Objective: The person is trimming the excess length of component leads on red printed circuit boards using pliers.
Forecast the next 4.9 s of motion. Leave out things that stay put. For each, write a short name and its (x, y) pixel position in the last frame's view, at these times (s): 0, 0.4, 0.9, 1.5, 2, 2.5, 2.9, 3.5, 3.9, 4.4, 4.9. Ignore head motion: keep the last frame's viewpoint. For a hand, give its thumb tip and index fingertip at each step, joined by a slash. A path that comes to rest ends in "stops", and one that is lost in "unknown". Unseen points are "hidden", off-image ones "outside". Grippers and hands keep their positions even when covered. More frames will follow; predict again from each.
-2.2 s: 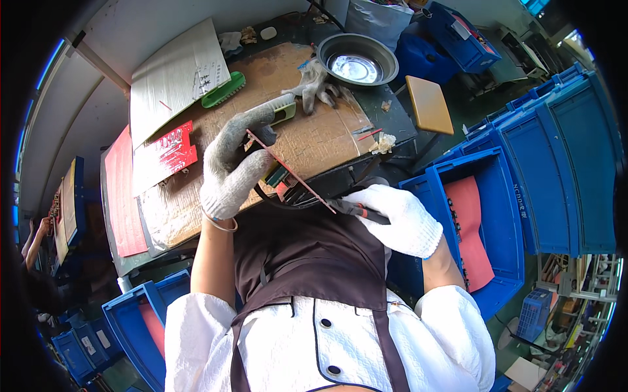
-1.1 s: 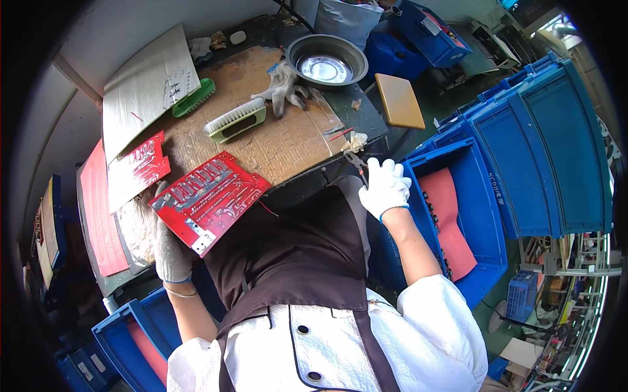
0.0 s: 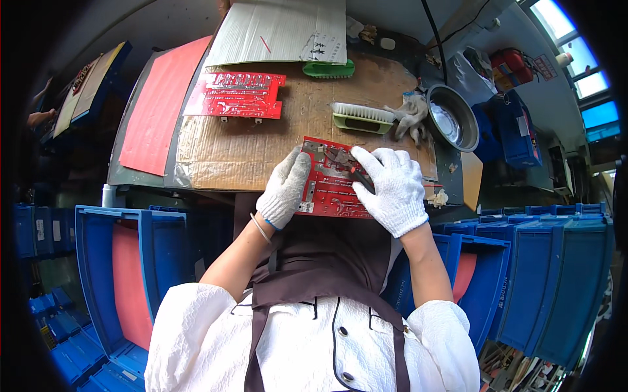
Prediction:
red and black cutting pliers: (351, 166) (352, 158) (350, 156) (449, 228) (445, 221) (373, 193) (364, 183) (357, 187) stops
left hand: (301, 156)/(304, 151) (306, 156)/(310, 150) (304, 158)/(308, 152) (282, 150)/(290, 150) (281, 152)/(286, 149) (296, 153)/(300, 150) (296, 154)/(295, 150) (298, 155)/(299, 153) (298, 156)/(303, 155) stops
right hand: (358, 187)/(356, 152) (363, 172)/(352, 142) (366, 167)/(349, 142) (441, 240)/(454, 226) (440, 237)/(454, 218) (381, 213)/(382, 182) (372, 204)/(371, 174) (360, 211)/(368, 181) (358, 213)/(367, 183) (355, 212)/(363, 186) (354, 213)/(362, 184)

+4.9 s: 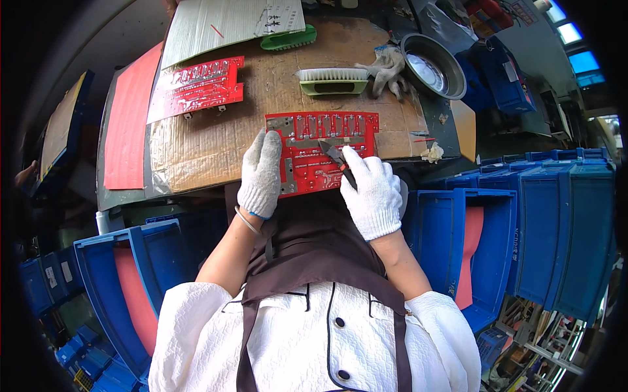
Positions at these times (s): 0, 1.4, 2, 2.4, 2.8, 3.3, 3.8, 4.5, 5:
red and black cutting pliers: (338, 159) (436, 173) (372, 154) (365, 149) (364, 147) (359, 145) (362, 144) (363, 146) (361, 137)
left hand: (270, 133)/(279, 131) (253, 135)/(261, 132) (264, 135)/(275, 133) (262, 138)/(264, 134) (262, 136)/(264, 133) (260, 137)/(266, 133) (261, 138)/(270, 135) (260, 138)/(270, 136) (260, 137)/(264, 135)
right hand: (343, 183)/(345, 151) (432, 192)/(444, 172) (382, 175)/(379, 145) (381, 169)/(371, 137) (381, 163)/(369, 136) (379, 163)/(367, 136) (380, 164)/(369, 135) (380, 163)/(369, 135) (385, 140)/(365, 124)

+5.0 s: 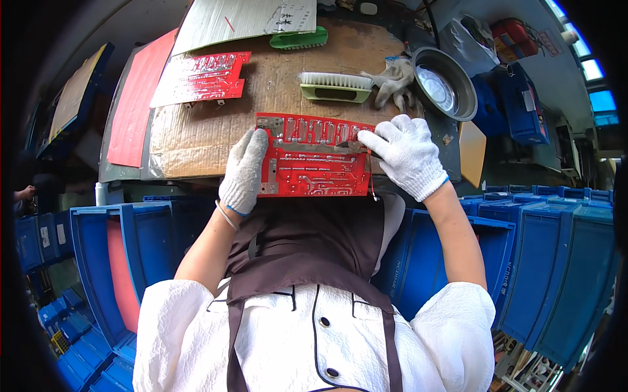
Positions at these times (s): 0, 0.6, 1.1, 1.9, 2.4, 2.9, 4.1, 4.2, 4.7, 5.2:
red circuit board: (314, 157) (314, 156) (314, 156) (315, 156) (313, 157) (316, 157) (311, 155) (311, 154) (311, 156) (174, 132)
red and black cutting pliers: (357, 148) (359, 148) (357, 148) (357, 149) (355, 147) (399, 149) (423, 211) (393, 212) (382, 186) (472, 270)
left hand: (255, 135)/(262, 133) (257, 134)/(262, 131) (255, 134)/(257, 131) (255, 135)/(264, 133) (257, 135)/(265, 131) (258, 133)/(268, 132) (255, 129)/(268, 128) (254, 130)/(268, 129) (252, 131)/(267, 132) (126, 135)/(127, 126)
right hand: (382, 154)/(363, 134) (381, 156)/(366, 137) (381, 158)/(363, 137) (378, 157)/(363, 138) (379, 158)/(363, 136) (404, 162)/(399, 138) (412, 224)/(426, 212) (387, 225)/(398, 213) (377, 202)/(391, 187) (458, 265)/(462, 268)

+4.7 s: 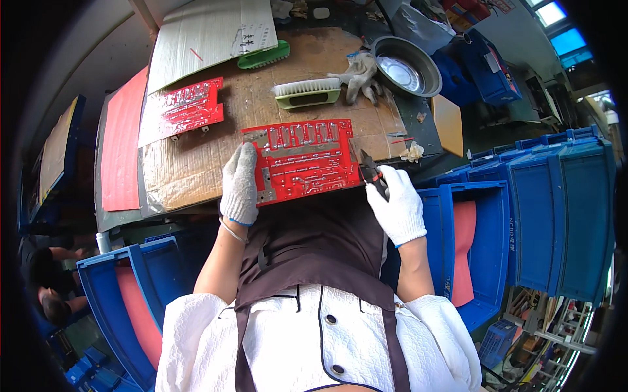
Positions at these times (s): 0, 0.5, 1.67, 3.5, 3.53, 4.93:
red circuit board: (301, 161) (164, 166) (185, 166) stops
red circuit board: hidden (455, 236) (412, 159) (350, 158) (351, 159) (370, 134)
red and black cutting pliers: (373, 173) (477, 234) (438, 120) (428, 173) (433, 174) (415, 187)
left hand: (244, 147)/(257, 147) (121, 176)/(120, 168) (410, 86)/(406, 65) (355, 153)/(341, 81) (353, 151)/(336, 79) (364, 111)/(365, 71)
right hand: (371, 189)/(380, 172) (462, 233)/(467, 234) (444, 150)/(454, 123) (418, 187)/(421, 172) (424, 189)/(429, 174) (426, 202)/(421, 176)

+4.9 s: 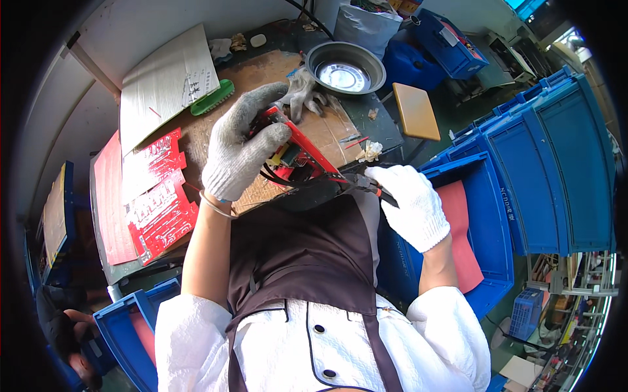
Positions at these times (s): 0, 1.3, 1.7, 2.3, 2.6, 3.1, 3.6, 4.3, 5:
red circuit board: (300, 149) (263, 178) (229, 186) (271, 176) stops
red and black cutting pliers: (369, 185) (387, 170) (384, 169) (384, 173) (317, 170) (310, 159) stops
left hand: (283, 130)/(278, 91) (243, 169)/(248, 118) (178, 178)/(181, 157) (206, 165)/(228, 150) (205, 167)/(231, 154) stops
right hand: (385, 197)/(371, 173) (379, 188)/(374, 173) (389, 190)/(392, 170) (374, 196)/(386, 167) (333, 194)/(325, 160) (333, 173)/(313, 145) stops

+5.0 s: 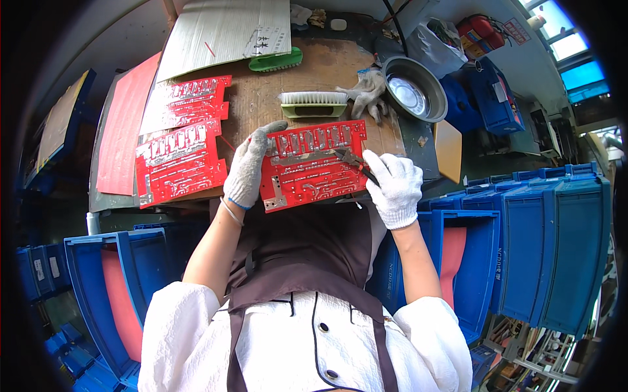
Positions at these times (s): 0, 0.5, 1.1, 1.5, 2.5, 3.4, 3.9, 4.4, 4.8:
red and black cutting pliers: (355, 162) (424, 194) (415, 182) (334, 166) (334, 162) (332, 163) (332, 165) (341, 160) (414, 194)
right hand: (366, 182)/(365, 154) (422, 209)/(431, 189) (409, 206)/(423, 175) (351, 191)/(345, 155) (355, 186)/(344, 152) (350, 185)/(340, 156) (349, 189)/(341, 155) (350, 185)/(346, 155) (409, 213)/(418, 190)

